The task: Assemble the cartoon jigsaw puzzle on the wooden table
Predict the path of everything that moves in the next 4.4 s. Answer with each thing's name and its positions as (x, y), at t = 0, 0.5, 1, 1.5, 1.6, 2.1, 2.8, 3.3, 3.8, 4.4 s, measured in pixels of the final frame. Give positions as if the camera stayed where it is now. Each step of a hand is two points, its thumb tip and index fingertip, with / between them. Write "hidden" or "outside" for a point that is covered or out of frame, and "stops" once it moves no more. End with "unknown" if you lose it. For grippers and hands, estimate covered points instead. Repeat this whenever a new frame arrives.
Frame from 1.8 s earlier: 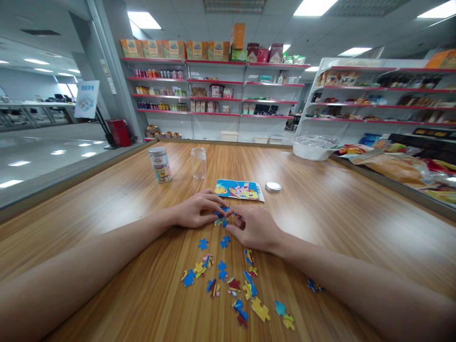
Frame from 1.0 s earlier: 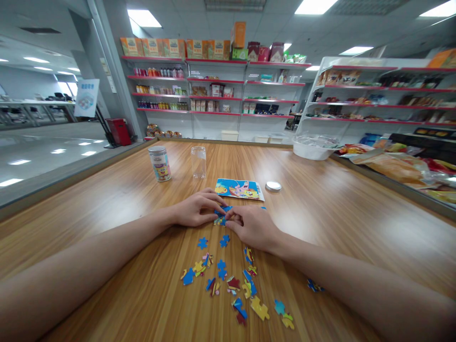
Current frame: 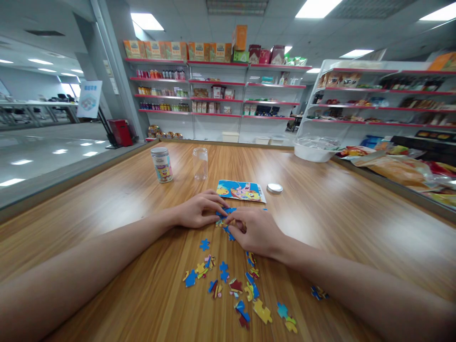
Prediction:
blue puzzle piece: (227, 229) (230, 225) (228, 227) (228, 227) (229, 226) (230, 220) (229, 217) (264, 215) (267, 228) (266, 196)
right hand: (232, 228)/(227, 227) (229, 228)/(233, 223) (237, 226)/(231, 225) (239, 223)/(232, 223) (236, 223)/(231, 220) (235, 222)/(234, 217) (236, 219)/(232, 213) (270, 217)/(261, 215) (278, 235)/(268, 231) (270, 199)/(265, 196)

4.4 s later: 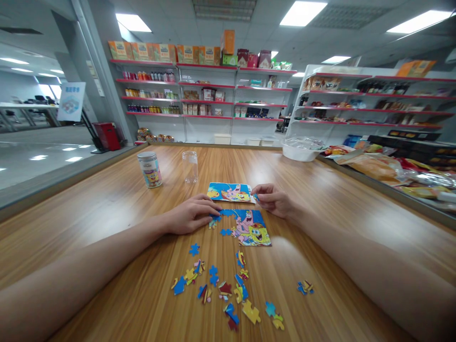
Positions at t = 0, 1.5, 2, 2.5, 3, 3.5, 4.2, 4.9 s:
blue puzzle piece: (226, 232) (223, 248) (220, 253) (217, 259) (223, 289) stops
pink and blue patterned puzzle piece: (199, 266) (199, 266) (199, 266) (199, 266) (199, 266) (200, 269) (209, 265) (219, 251)
blue puzzle piece with red tip: (232, 315) (232, 315) (232, 315) (231, 322) outside stops
left hand: (212, 219)/(223, 218) (204, 255)/(184, 250) (206, 254)/(180, 246) (203, 249)/(180, 243) (200, 272)/(190, 253) (199, 289)/(206, 271) (211, 260)/(211, 261) (215, 259)/(216, 250)
right hand: (258, 200)/(254, 197) (229, 248)/(222, 248) (229, 273)/(223, 275) (220, 266)/(217, 265) (240, 205)/(240, 213) (237, 216)/(240, 222) (237, 217)/(242, 225) (238, 218)/(243, 226)

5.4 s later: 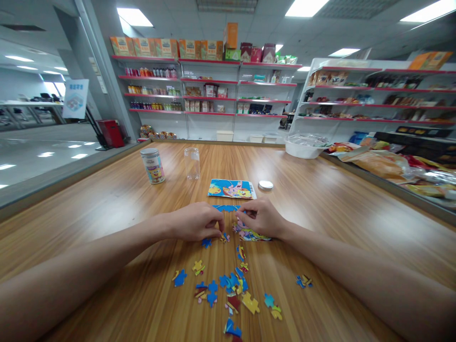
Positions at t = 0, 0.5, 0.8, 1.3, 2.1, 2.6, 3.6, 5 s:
pink and blue patterned puzzle piece: (224, 237) (226, 233) (228, 230) (229, 228) (231, 228) stops
left hand: (220, 235)/(222, 234) (224, 237)/(225, 234) (225, 233)/(226, 230) (225, 218)/(231, 219) (229, 231)/(231, 227) (226, 225)/(231, 228) (231, 233)/(224, 226) (228, 227)/(236, 230)
right hand: (238, 214)/(244, 223) (238, 214)/(244, 223) (239, 220)/(233, 222) stops

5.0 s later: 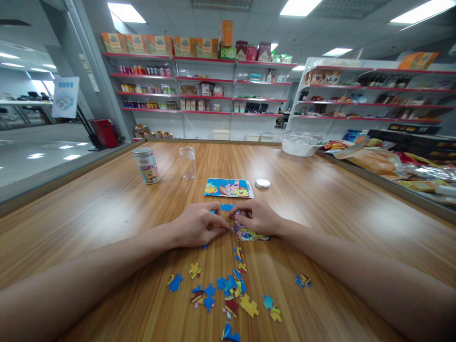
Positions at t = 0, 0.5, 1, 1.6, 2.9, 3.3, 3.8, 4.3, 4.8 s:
pink and blue patterned puzzle piece: (231, 229) (227, 227) (228, 225) (229, 227) (226, 220) (223, 224) (218, 231) (223, 230) (229, 229)
left hand: (226, 227)/(233, 229) (214, 224)/(229, 221) (225, 228)/(228, 224) (225, 229)/(223, 225) (211, 208)/(212, 208) (219, 222)/(230, 224) (219, 222)/(222, 225) (220, 229)/(221, 228) (225, 232)/(221, 227)
right hand: (238, 218)/(230, 219) (238, 218)/(230, 219) (239, 223)/(231, 223) (240, 226)/(235, 229) (238, 219)/(229, 220) (241, 216)/(234, 216) stops

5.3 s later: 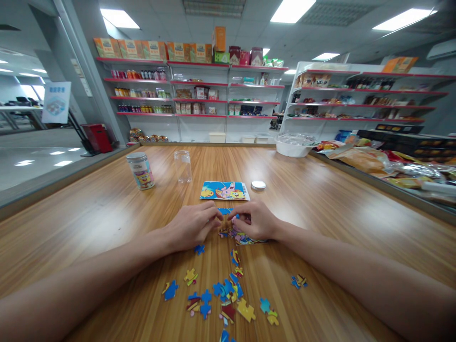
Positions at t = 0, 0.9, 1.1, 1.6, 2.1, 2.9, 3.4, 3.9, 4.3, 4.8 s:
left hand: (217, 222)/(221, 221) (223, 233)/(223, 231) (222, 233)/(221, 232) (217, 237)/(222, 236) (220, 235)/(216, 232) (218, 230)/(220, 230) (220, 233)/(219, 231) stops

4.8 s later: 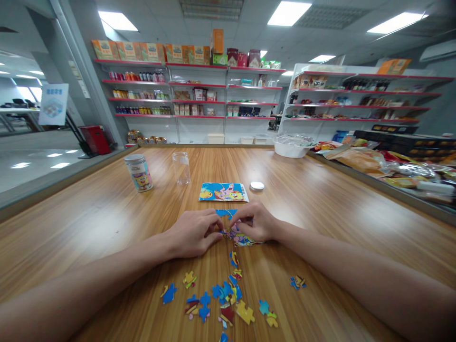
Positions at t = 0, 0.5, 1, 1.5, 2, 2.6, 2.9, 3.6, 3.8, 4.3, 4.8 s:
pink and blue patterned puzzle piece: (225, 233) (225, 235) (220, 242) (218, 245) stops
dark red and white puzzle piece: (227, 314) (227, 314) (227, 314) (227, 314) (223, 317) hidden hidden (229, 332) stops
left hand: (220, 235)/(221, 231) (220, 234)/(219, 233) (218, 239)/(218, 240) (201, 215)/(206, 213) (201, 216)/(209, 214) (202, 216)/(209, 214) (202, 215)/(210, 214) (202, 214)/(209, 213) stops
right hand: (240, 226)/(230, 230) (238, 237)/(236, 240) (239, 236)/(234, 240) (237, 253)/(224, 257) (231, 331)/(224, 318) outside/(197, 318) (192, 328)/(199, 318) (216, 294)/(216, 301) (239, 339)/(225, 325) outside/(230, 327) outside/(231, 326)

